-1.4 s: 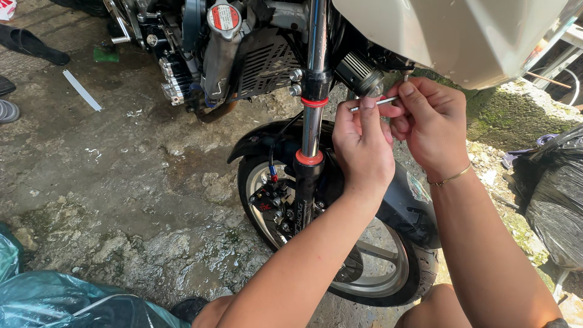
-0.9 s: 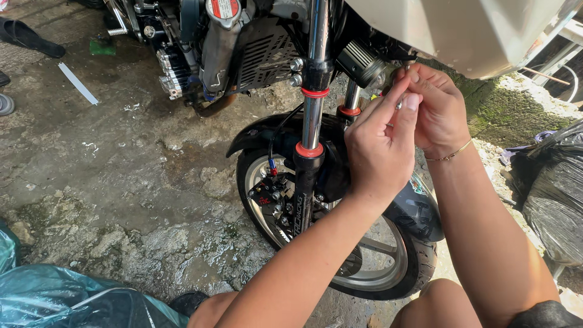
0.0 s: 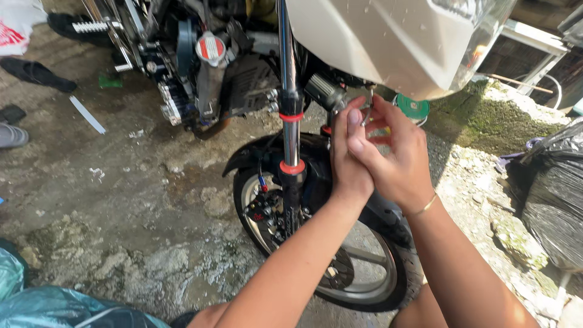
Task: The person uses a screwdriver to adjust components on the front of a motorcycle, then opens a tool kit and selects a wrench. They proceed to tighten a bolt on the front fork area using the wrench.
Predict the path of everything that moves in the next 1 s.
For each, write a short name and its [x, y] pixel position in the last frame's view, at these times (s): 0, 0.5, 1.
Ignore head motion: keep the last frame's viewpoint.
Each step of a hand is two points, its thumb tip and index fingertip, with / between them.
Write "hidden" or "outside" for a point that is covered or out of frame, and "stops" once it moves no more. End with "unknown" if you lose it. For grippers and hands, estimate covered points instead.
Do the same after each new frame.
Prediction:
small silver L-shaped wrench: [366, 113] [369, 116] [380, 112]
left hand: [351, 113]/[362, 100] [357, 107]/[379, 102] [373, 108]/[386, 88]
right hand: [354, 138]/[373, 99] [358, 119]/[370, 111] [380, 113]/[375, 104]

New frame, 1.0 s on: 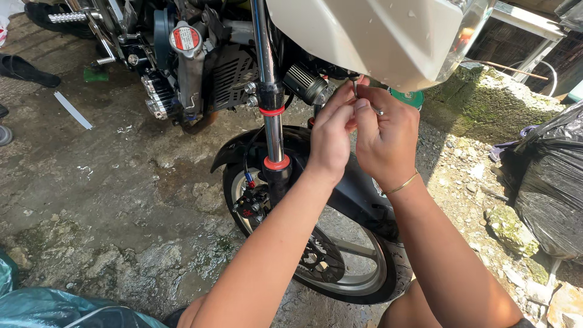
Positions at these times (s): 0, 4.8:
small silver L-shaped wrench: [363, 100] [347, 96]
right hand: [363, 101]/[359, 92] [345, 100]/[354, 94]

